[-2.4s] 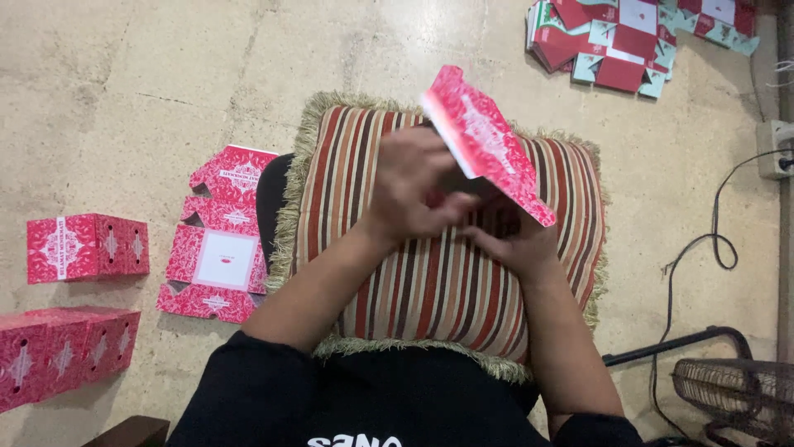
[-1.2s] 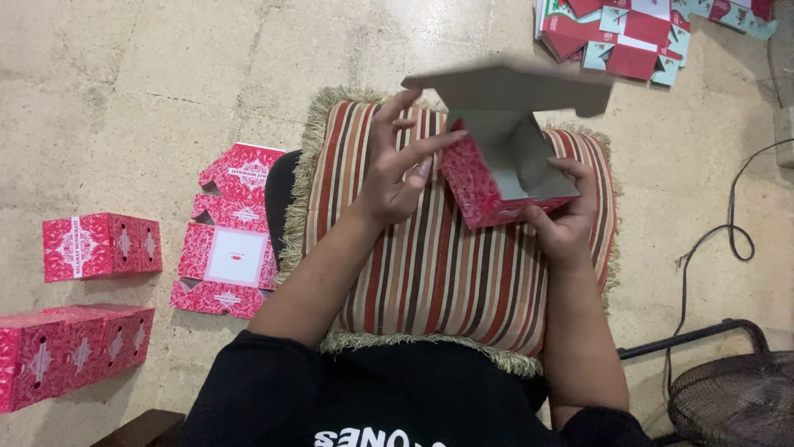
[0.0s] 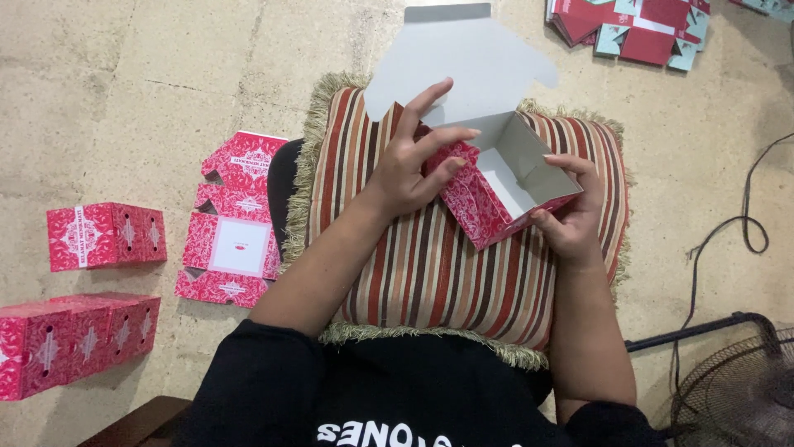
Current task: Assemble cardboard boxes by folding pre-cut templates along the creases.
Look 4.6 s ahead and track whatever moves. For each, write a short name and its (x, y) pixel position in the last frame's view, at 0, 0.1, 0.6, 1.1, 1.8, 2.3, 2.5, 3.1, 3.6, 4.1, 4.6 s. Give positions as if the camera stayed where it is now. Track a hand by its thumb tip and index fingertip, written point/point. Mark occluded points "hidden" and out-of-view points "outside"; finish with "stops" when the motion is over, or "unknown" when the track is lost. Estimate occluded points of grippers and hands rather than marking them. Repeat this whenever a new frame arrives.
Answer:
pink patterned cardboard box: (496, 161) (497, 161) (500, 163) (500, 161) (497, 151) (495, 155) (486, 155) (477, 154) (473, 190) (484, 200) (504, 196)
left hand: (463, 159)/(475, 136) (457, 162)/(476, 143) (473, 233)/(491, 158) (475, 225)/(490, 161) (470, 188)/(450, 173) (460, 172)/(446, 181) (452, 164)/(456, 169) (415, 109)/(405, 126) (442, 125)/(442, 136) (433, 153)/(453, 134) (491, 117)/(487, 138)
right hand: (537, 214)/(551, 161) (536, 213)/(551, 158) (539, 204)/(556, 154) (538, 209)/(560, 154) (519, 235)/(552, 192) (564, 154)/(546, 129) (547, 123)/(543, 108) (531, 146)/(531, 127) (522, 174)/(525, 142) (518, 155)/(505, 149) (527, 160)/(516, 157)

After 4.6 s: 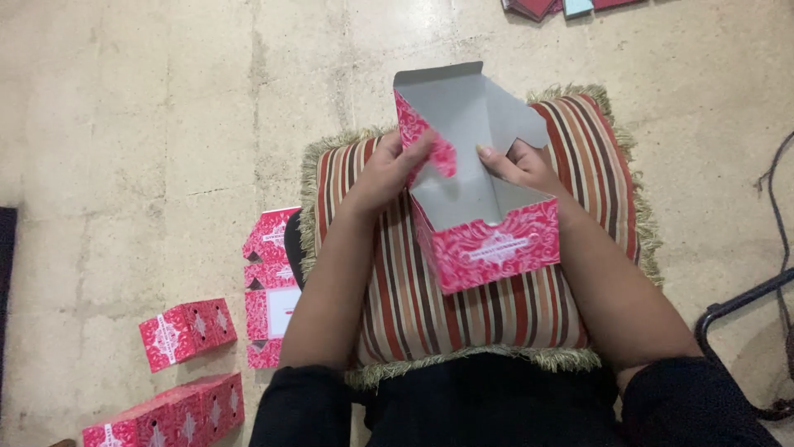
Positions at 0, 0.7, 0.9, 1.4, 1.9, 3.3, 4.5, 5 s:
pink patterned cardboard box: (478, 205) (464, 209) (456, 206) (442, 215) (440, 215) (436, 222) (439, 213) (441, 206)
left hand: (429, 142)/(436, 160) (432, 161)/(424, 180) (434, 161)/(420, 184) (452, 176)/(420, 193) (447, 178)/(421, 191) (445, 204)/(423, 209) (445, 185)/(416, 201) (436, 174)/(420, 186)
right hand: (491, 162)/(484, 161) (471, 155)/(459, 148) (474, 153)/(453, 159) (533, 124)/(484, 125) (504, 141)/(469, 137) (486, 134)/(488, 151) (475, 149)/(479, 170) (469, 157)/(474, 176)

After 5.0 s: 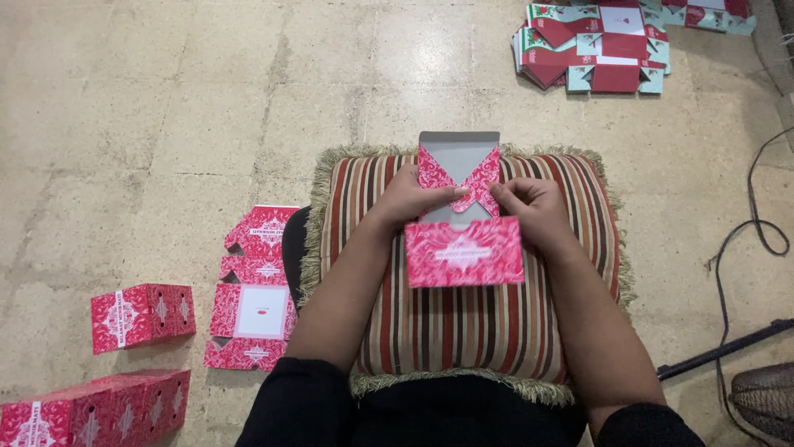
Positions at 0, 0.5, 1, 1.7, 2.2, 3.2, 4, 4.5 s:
pink patterned cardboard box: (462, 226) (469, 221) (466, 220) (506, 222) (513, 234) (511, 225) (511, 214) (497, 228)
left hand: (470, 195)/(451, 203) (471, 186)/(454, 193) (464, 182)/(452, 188) (447, 159)/(449, 195) (452, 163)/(449, 184) (456, 180)/(451, 195) (462, 204)/(451, 215) (452, 173)/(441, 194)
right hand: (491, 188)/(492, 206) (480, 190)/(491, 212) (482, 195)/(493, 216) (484, 212)/(498, 204) (483, 217)/(493, 197) (488, 202)/(500, 177) (495, 192)/(508, 177) (492, 195)/(503, 163)

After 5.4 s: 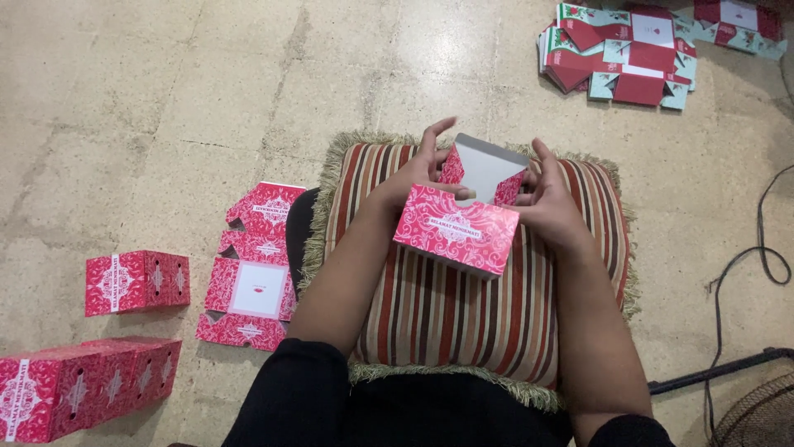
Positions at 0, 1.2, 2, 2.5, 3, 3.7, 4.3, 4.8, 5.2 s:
pink patterned cardboard box: (464, 214) (480, 240) (482, 197) (513, 213) (523, 209) (473, 161) (476, 171) (478, 174) (483, 169)
left hand: (460, 200)/(449, 123) (441, 175)/(467, 129) (450, 149)/(449, 151) (414, 216)/(457, 133) (450, 281)/(490, 148) (441, 148)/(463, 161) (445, 173)/(452, 172) (471, 201)/(456, 166) (480, 193)/(458, 159)
right hand: (497, 218)/(536, 139) (513, 205)/(540, 141) (542, 185)/(558, 153) (561, 169)/(581, 151) (574, 173)/(586, 160) (563, 205)/(561, 150) (526, 187)/(553, 144) (518, 190)/(549, 156) (498, 231)/(539, 150)

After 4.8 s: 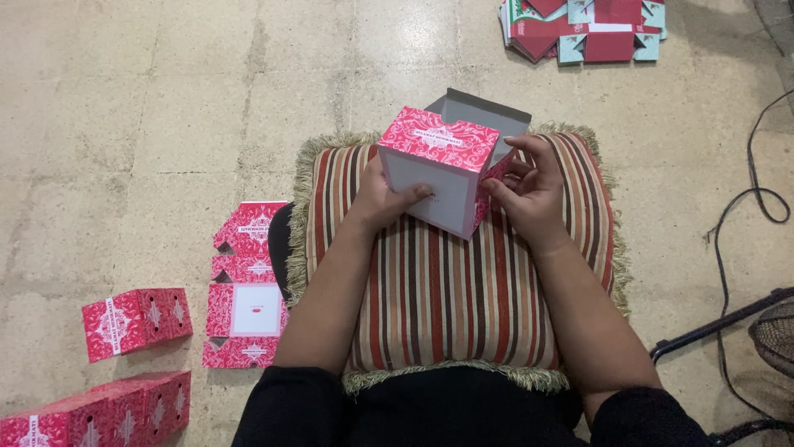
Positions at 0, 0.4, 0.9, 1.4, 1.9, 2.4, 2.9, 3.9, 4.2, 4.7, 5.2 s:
pink patterned cardboard box: (443, 168) (444, 162) (459, 154) (484, 169) (486, 187) (484, 182) (473, 175) (458, 196) (461, 201) stops
left hand: (440, 197)/(421, 162) (446, 187)/(420, 155) (444, 193)/(411, 126) (409, 194)/(422, 127) (433, 194)/(412, 149) (432, 183)/(412, 142) (433, 233)/(416, 131) (429, 238)/(415, 147) (432, 247)/(416, 162) (432, 246)/(407, 164) (436, 238)/(414, 159)
right hand: (486, 178)/(511, 138) (468, 224)/(497, 135) (470, 208)/(517, 126) (505, 211)/(527, 143) (510, 224)/(509, 190) (506, 222)/(506, 169) (493, 223)/(520, 141) (486, 250)/(524, 146) (487, 252)/(527, 160) (482, 253)/(532, 170) (485, 247)/(524, 166)

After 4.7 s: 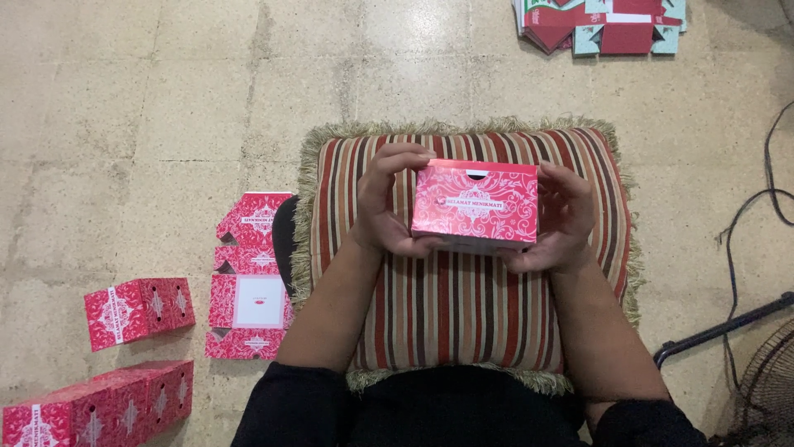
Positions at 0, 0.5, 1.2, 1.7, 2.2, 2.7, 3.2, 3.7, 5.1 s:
pink patterned cardboard box: (476, 205) (477, 203) (436, 217) (13, 256) (72, 333) (80, 325) stops
flat pink box template: (254, 279) (254, 279) (254, 279) (254, 279) (254, 279) (254, 279) (254, 279) (254, 279) (219, 263)
left hand: (447, 247)/(423, 161) (451, 239)/(430, 156) (407, 267)/(386, 183) (67, 279)/outside (127, 336)/(81, 341) (136, 328)/(60, 354) (147, 327)/(77, 364) (284, 316)/(276, 298) (197, 302)/(194, 303)
right hand: (495, 253)/(552, 169) (498, 247)/(543, 164) (502, 260)/(545, 163) (479, 233)/(485, 164) (478, 235)/(480, 166) (480, 227)/(485, 164) (485, 232)/(491, 162) (479, 227)/(497, 158) (496, 225)/(497, 169)

